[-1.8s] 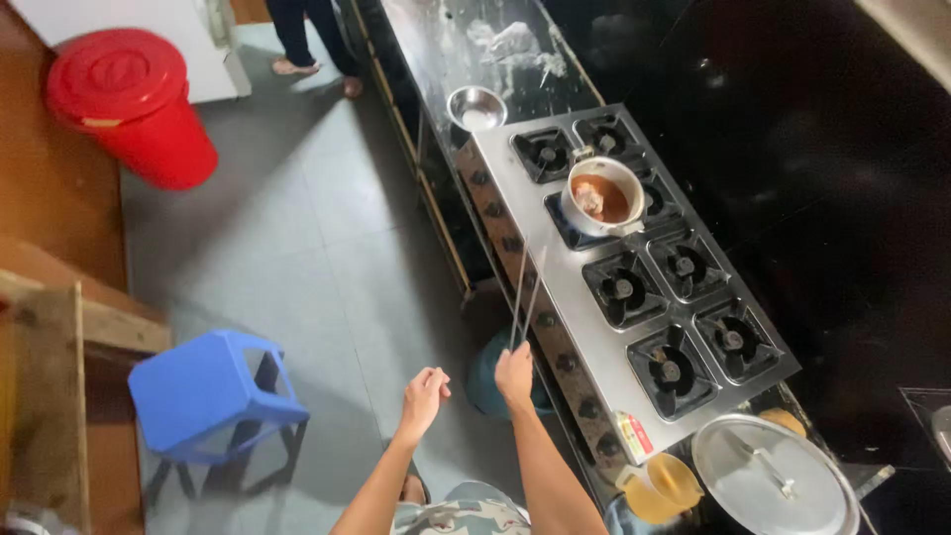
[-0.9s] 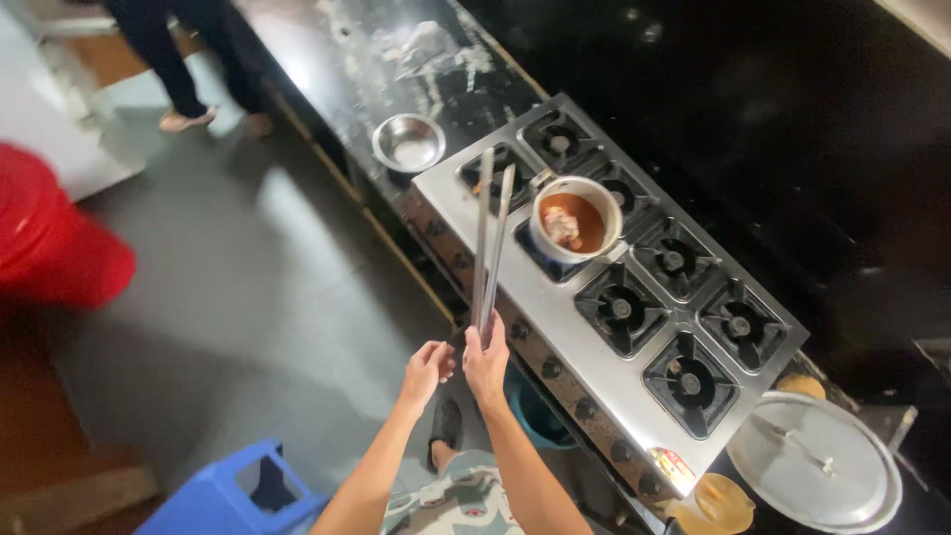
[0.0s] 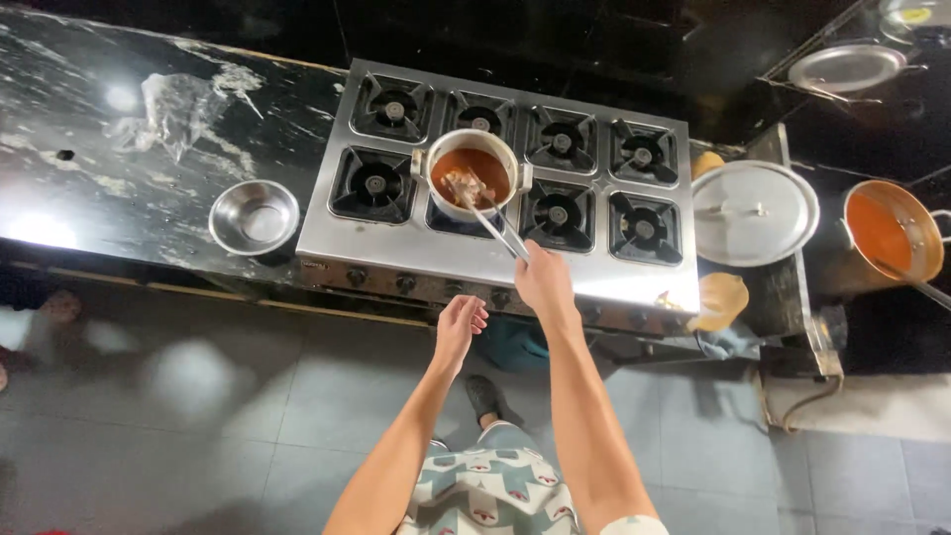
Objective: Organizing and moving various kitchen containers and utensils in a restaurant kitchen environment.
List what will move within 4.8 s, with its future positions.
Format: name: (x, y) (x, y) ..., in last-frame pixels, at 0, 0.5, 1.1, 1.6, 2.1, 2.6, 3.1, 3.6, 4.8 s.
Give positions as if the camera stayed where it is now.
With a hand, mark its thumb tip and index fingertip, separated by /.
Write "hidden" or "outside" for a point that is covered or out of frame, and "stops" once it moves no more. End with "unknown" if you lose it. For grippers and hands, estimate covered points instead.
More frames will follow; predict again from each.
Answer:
long metal tongs: (498, 230) (432, 203) (273, 211) (224, 224) (159, 188) (172, 189) (136, 191) (136, 191) hidden
left hand: (475, 298)/(483, 305) (427, 309)/(435, 313) (298, 283)/(292, 274) (230, 252)/(238, 253) (149, 233)/(161, 238) (135, 223)/(138, 213) (153, 231)/(152, 223) (238, 244)/(241, 240) outside
right hand: (520, 258)/(524, 252) (442, 293)/(460, 270) (271, 307)/(287, 267) (246, 271)/(252, 250) (154, 247)/(170, 241) (144, 236)/(164, 235) (159, 246)/(164, 248) (252, 252)/(249, 252) outside

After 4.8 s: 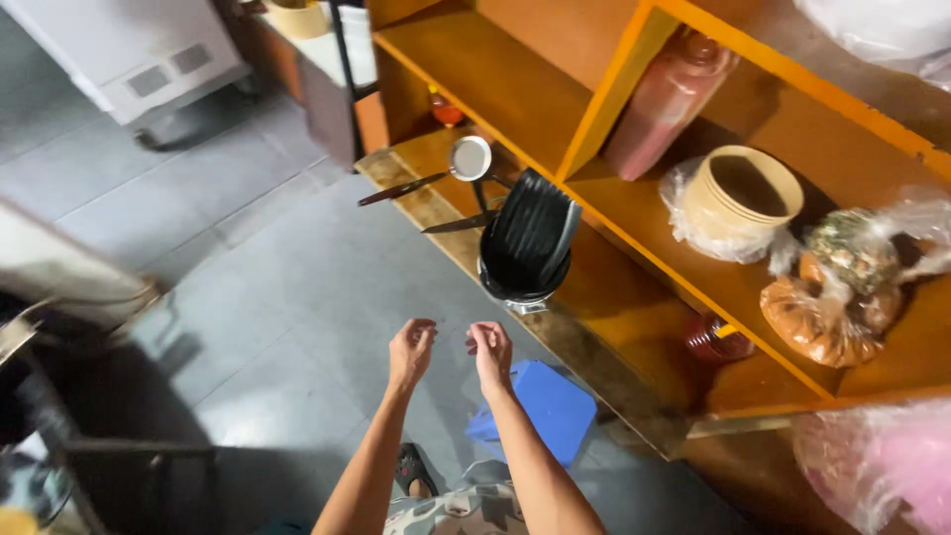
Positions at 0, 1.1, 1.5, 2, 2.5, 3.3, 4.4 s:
black ribbed rectangular plate: (530, 230) (526, 231) (490, 204) (304, 184) (161, 98) outside (174, 2)
left hand: (433, 324)/(435, 320) (502, 242)/(493, 215) (465, 236)/(452, 211) (289, 225)/(271, 202) (155, 146)/(132, 119) (105, 24)/(130, 25) (129, 19)/outside
right hand: (475, 326)/(474, 326) (541, 257)/(554, 250) (507, 238)/(515, 230) (325, 218)/(367, 180) (175, 139)/(223, 104) (131, 13)/outside (127, 17)/(164, 21)

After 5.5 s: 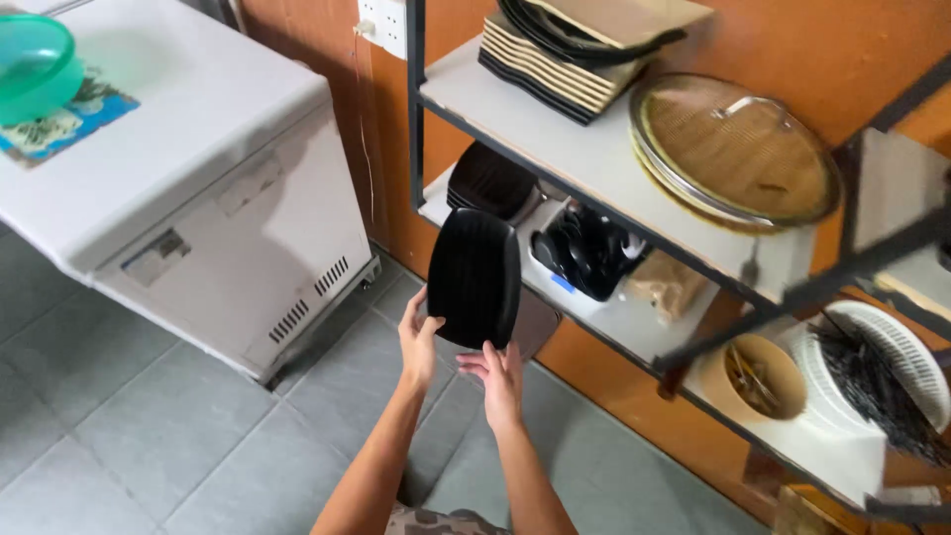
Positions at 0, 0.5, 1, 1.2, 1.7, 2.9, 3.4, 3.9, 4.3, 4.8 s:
black ribbed rectangular plate: (474, 279) (487, 195) (488, 194) (488, 194) (488, 194) hidden hidden hidden hidden hidden
left hand: (436, 327)/(428, 294) (471, 224)/(447, 191) (470, 247)/(470, 237) (490, 311)/(490, 303) (554, 450)/(572, 444) outside outside outside outside outside
right hand: (488, 344)/(488, 336) (500, 233)/(511, 229) (483, 261)/(497, 259) (495, 324)/(503, 320) (569, 465)/(572, 463) outside outside outside outside outside

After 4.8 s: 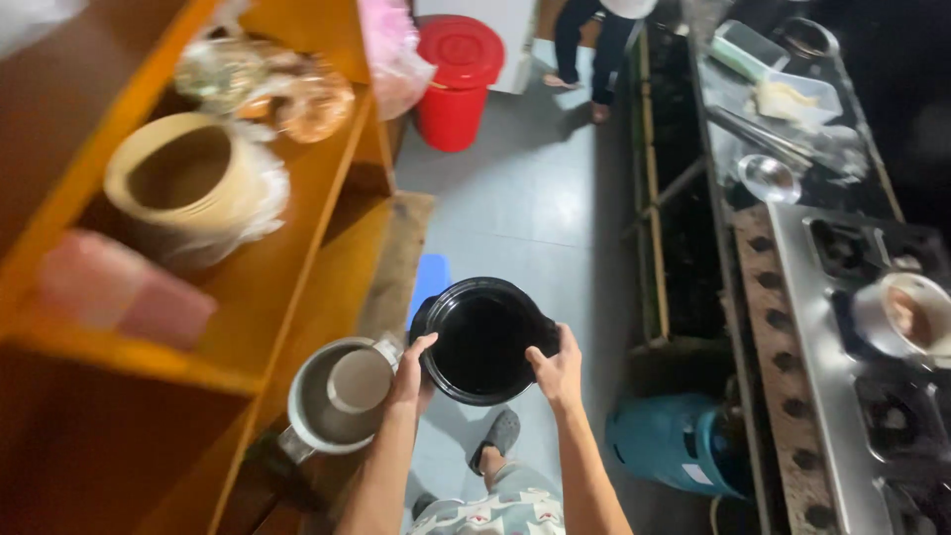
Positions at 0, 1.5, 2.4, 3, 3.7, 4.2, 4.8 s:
round black bowl with handles: (483, 339) (670, 177) (666, 164) (590, 182) (498, 223) (446, 238) (363, 255)
round black bowl with handles: (480, 343) (693, 131) (725, 98) (651, 106) (545, 154) (483, 179) (467, 245)
left hand: (430, 337)/(440, 328) (676, 108)/(686, 106) (724, 109)/(733, 138) (663, 108)/(668, 169) (543, 246)/(523, 236) (471, 271)/(454, 269) (494, 270)/(487, 299)
right hand: (531, 351)/(543, 333) (691, 190)/(711, 189) (680, 149)/(690, 166) (568, 147)/(578, 179) (528, 115)/(499, 140) (499, 156)/(470, 146) (417, 220)/(404, 204)

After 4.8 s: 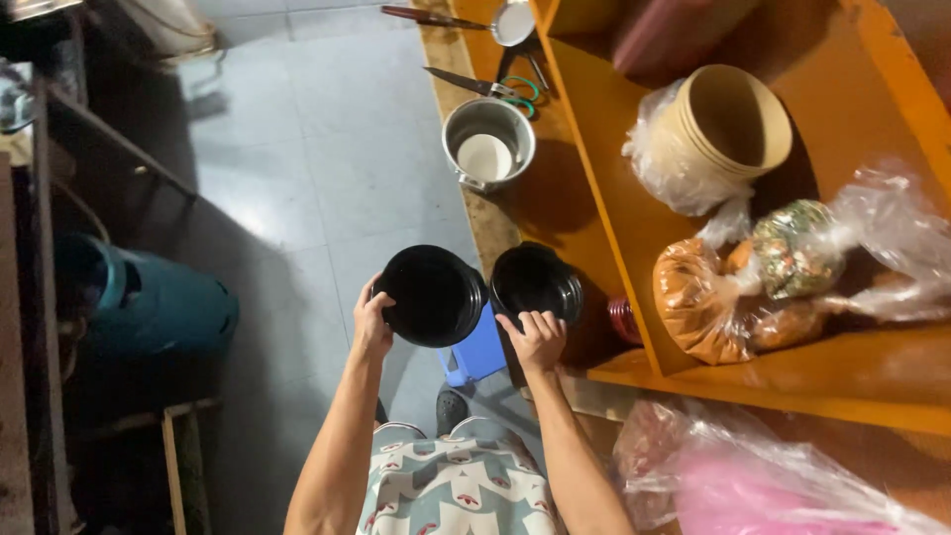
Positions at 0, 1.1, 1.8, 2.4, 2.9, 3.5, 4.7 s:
round black bowl with handles: (535, 287) (535, 268) (535, 268) hidden hidden hidden (503, 243)
round black bowl with handles: (429, 296) (257, 361) (215, 443) (218, 522) (135, 522) hidden hidden
left hand: (391, 301)/(387, 272) (217, 404)/(214, 390) (197, 499)/(211, 476) outside outside (201, 489)/(194, 489) (466, 265)/(456, 258)
right hand: (498, 315)/(522, 324) (305, 330)/(273, 336) (247, 411)/(220, 424) (238, 519)/(234, 496) (158, 530)/(150, 493) (202, 512)/(181, 497) (494, 276)/(487, 279)

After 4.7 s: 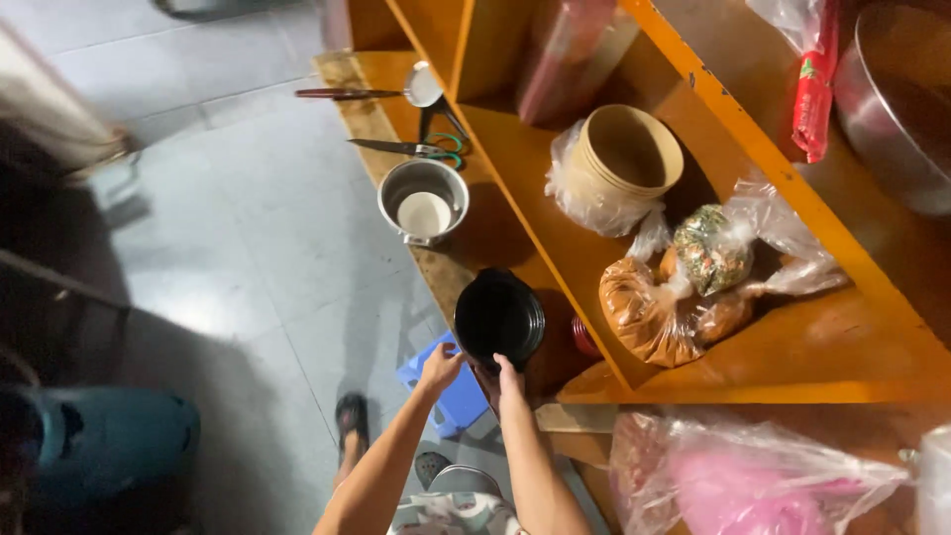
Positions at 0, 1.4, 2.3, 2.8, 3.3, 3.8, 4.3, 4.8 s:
round black bowl with handles: (499, 318) (262, 199) (305, 142) (284, 145) (281, 170) (318, 185) (347, 196) (476, 276)
left hand: (467, 350)/(453, 342) (301, 200)/(312, 200) (329, 201)/(332, 163) (286, 182)/(315, 196) (335, 214)/(349, 202) (341, 195)/(353, 195) (360, 228)/(360, 213) (435, 262)/(431, 243)
right hand: (497, 351)/(489, 354) (287, 229)/(282, 196) (313, 177)/(332, 154) (281, 167)/(272, 136) (278, 195)/(270, 162) (321, 208)/(323, 184) (362, 216)/(380, 197) (491, 311)/(522, 312)

